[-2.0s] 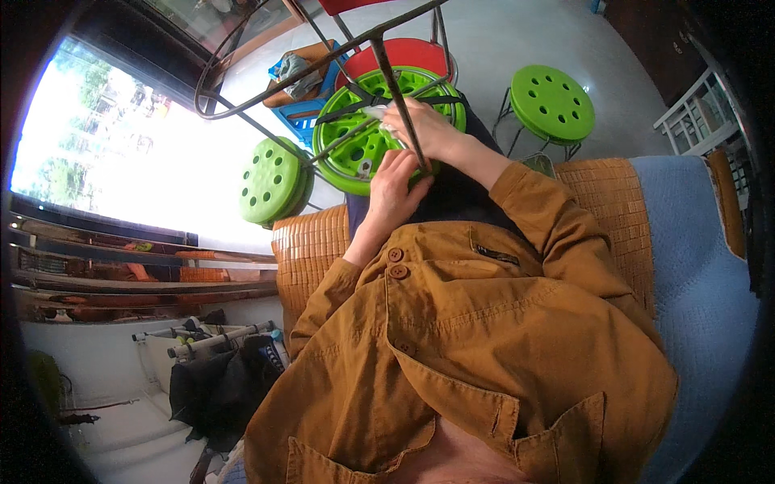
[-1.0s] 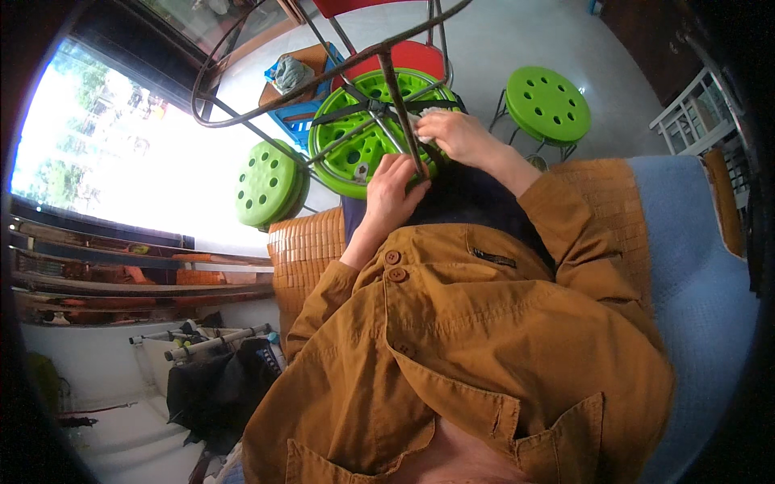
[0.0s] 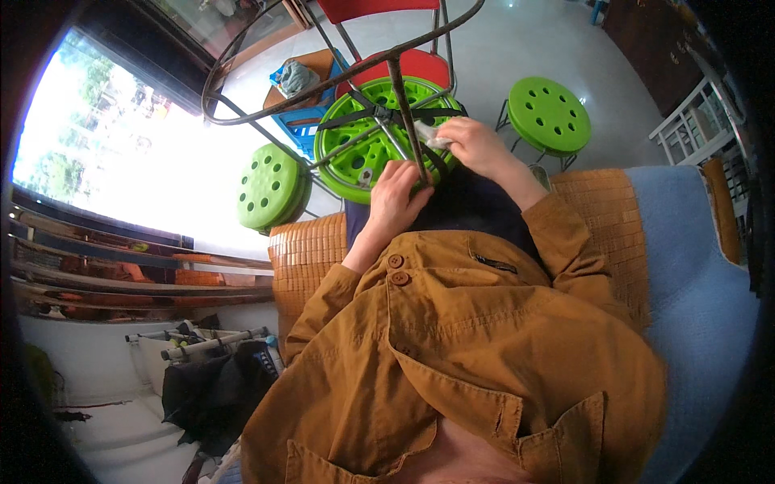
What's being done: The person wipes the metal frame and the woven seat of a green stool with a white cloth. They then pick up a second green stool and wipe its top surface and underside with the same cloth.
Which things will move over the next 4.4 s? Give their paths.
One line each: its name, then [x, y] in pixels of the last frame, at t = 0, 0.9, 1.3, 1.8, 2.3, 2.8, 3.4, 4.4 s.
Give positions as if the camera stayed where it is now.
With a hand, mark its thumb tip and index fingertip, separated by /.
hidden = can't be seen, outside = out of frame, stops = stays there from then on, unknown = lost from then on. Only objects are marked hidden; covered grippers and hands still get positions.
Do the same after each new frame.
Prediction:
white cloth: [430, 134] [412, 115] [417, 107] [416, 97] [373, 110] [384, 96] hidden [400, 107]
right hand: [452, 142]/[441, 137] [418, 112]/[409, 114] [429, 113]/[428, 113] [417, 93]/[408, 89] [383, 115]/[378, 116] [397, 98]/[388, 97] [396, 111]/[383, 111] [400, 105]/[389, 107]

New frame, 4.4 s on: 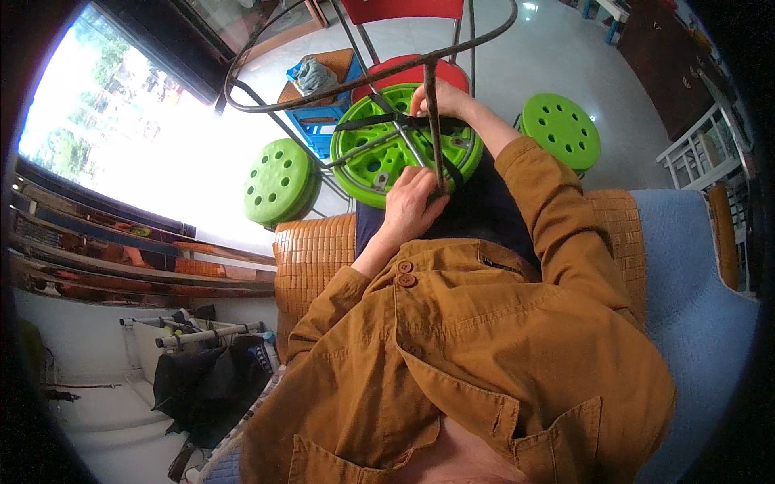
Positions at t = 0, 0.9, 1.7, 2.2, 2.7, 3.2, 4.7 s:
white cloth: [420, 114] [411, 115] [373, 112] [367, 85] [370, 133] [340, 162] [386, 165]
left hand: [444, 199]/[438, 184] [447, 201]/[443, 187] [452, 205]/[447, 190] [446, 202]/[443, 186] [446, 203]/[444, 182] [443, 203]/[439, 182] [393, 189]/[390, 185]
right hand: [421, 111]/[409, 112] [405, 115]/[406, 113] [370, 132]/[379, 123] [368, 94]/[362, 89] [380, 138]/[379, 138] [361, 172]/[347, 168] [407, 176]/[397, 175]

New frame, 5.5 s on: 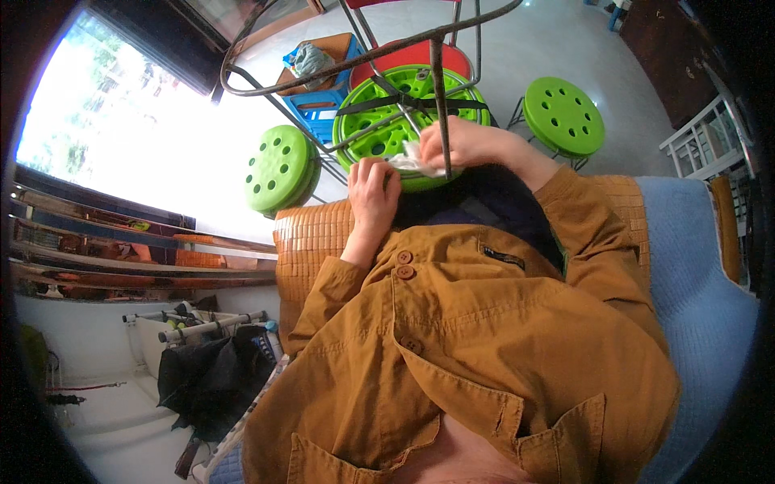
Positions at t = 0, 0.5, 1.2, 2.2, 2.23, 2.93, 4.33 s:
green stool with woven seat cushion: [409, 122] [411, 122] [410, 123] [414, 91] [414, 89] [410, 57] [384, 65]
white cloth: [412, 159] [396, 140] [458, 150] [423, 33] [421, 28] [437, 8] [368, 28]
left hand: [393, 173]/[389, 171] [392, 172]/[387, 170] [391, 186]/[373, 153] [361, 111]/[352, 89] [360, 104]/[351, 83] [375, 69]/[351, 52] [382, 88]/[333, 65]
right hand: [433, 166]/[431, 166] [406, 140]/[409, 139] [468, 144]/[451, 137] [422, 14]/[418, 29] [420, 9]/[415, 22] outside/[442, 6] [372, 30]/[373, 22]

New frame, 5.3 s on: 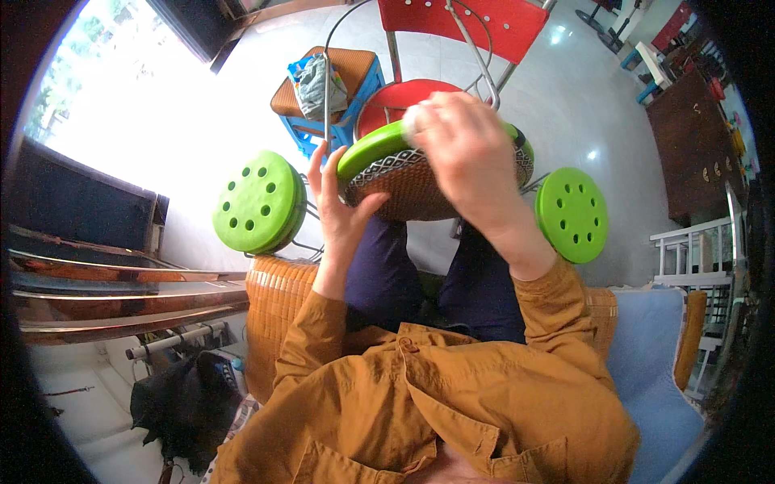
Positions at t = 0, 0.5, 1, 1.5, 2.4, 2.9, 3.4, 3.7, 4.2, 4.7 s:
green stool with woven seat cushion: [418, 163] [457, 151] [449, 156] [458, 157] [449, 173] [461, 179] [449, 172] [456, 172] [448, 169] [456, 173]
white cloth: [413, 122] [367, 129] [483, 116] [496, 119] [508, 151] [523, 177] [496, 140] [517, 160] [523, 196] [550, 175]
left hand: [389, 193]/[342, 148] [386, 189]/[344, 149] [421, 174]/[379, 114] [466, 153]/[446, 107] [404, 153]/[385, 131] [446, 150]/[428, 127] [423, 134]/[405, 116] [430, 136]/[409, 119] [409, 127]/[392, 112] [355, 129]/[348, 122]
right hand: [423, 137]/[421, 117] [380, 152]/[373, 139] [485, 131]/[491, 119] [502, 137]/[511, 123] [515, 162]/[519, 153] [529, 195]/[532, 178] [479, 177]/[507, 145] [497, 186]/[521, 157] [519, 201]/[521, 182] [528, 189]/[536, 176]

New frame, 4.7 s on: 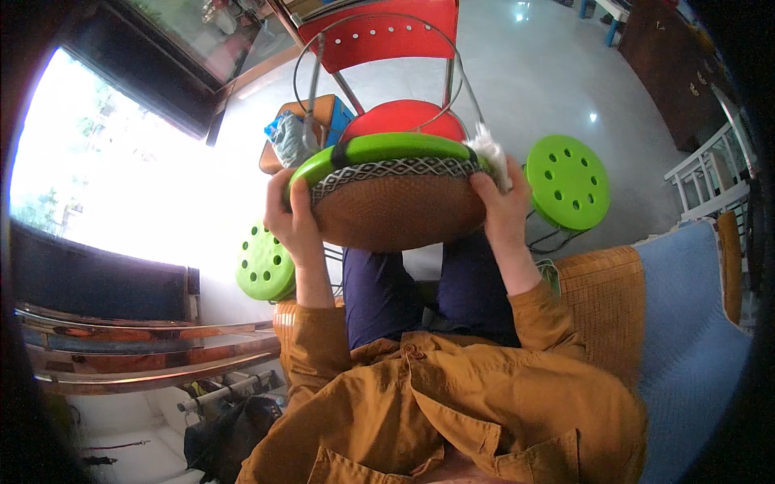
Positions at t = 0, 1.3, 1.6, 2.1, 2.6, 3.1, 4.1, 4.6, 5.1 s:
green stool with woven seat cushion: [392, 184] [397, 204] [365, 221] [402, 202] [386, 191] [361, 225] [381, 195] [377, 198] [351, 115]
white cloth: [488, 152] [452, 145] [356, 165] [466, 153] [447, 137] [345, 166] [451, 137] [501, 127] [406, 26]
left hand: [298, 177]/[296, 172] [334, 204]/[337, 199] [333, 201]/[337, 198] [330, 204]/[335, 202] [296, 211]/[314, 204] [308, 211]/[320, 204] [280, 232]/[290, 207] [251, 240]/[274, 218] [252, 125]/[260, 109]
right hand: [468, 174]/[477, 159] [453, 165]/[458, 142] [363, 211]/[361, 165] [483, 169]/[475, 155] [458, 155]/[458, 138] [348, 189]/[353, 170] [467, 179]/[469, 160] [492, 132]/[486, 120] [385, 59]/[400, 35]

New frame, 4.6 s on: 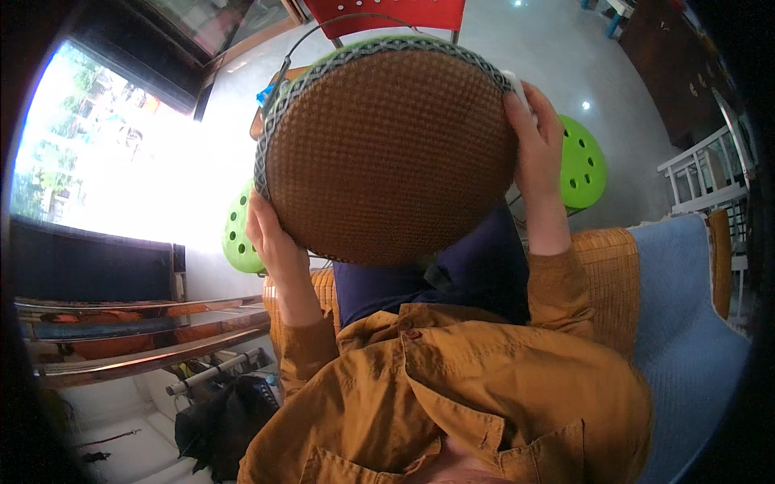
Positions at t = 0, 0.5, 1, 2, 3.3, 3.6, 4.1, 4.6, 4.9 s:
green stool with woven seat cushion: [387, 151] [358, 73] [373, 67] [373, 65] [372, 68] [379, 69] stops
white cloth: [517, 90] outside [280, 14] outside [496, 64] [464, 48] [351, 59] [307, 14] [282, 81]
left hand: [246, 197]/[271, 175] [252, 78]/[260, 64] [260, 68]/[268, 56] [266, 71]/[272, 56] [261, 81]/[265, 67] [265, 80]/[268, 65] [270, 79]/[271, 64] [280, 74]/[282, 56] [260, 88]/[273, 67]
right hand: [510, 92]/[501, 82] [400, 17]/outside [305, 43]/[286, 16] outside [511, 64]/[500, 45] [488, 32]/[466, 18] [374, 71]/[358, 38] [326, 8]/outside [305, 85]/[281, 65]

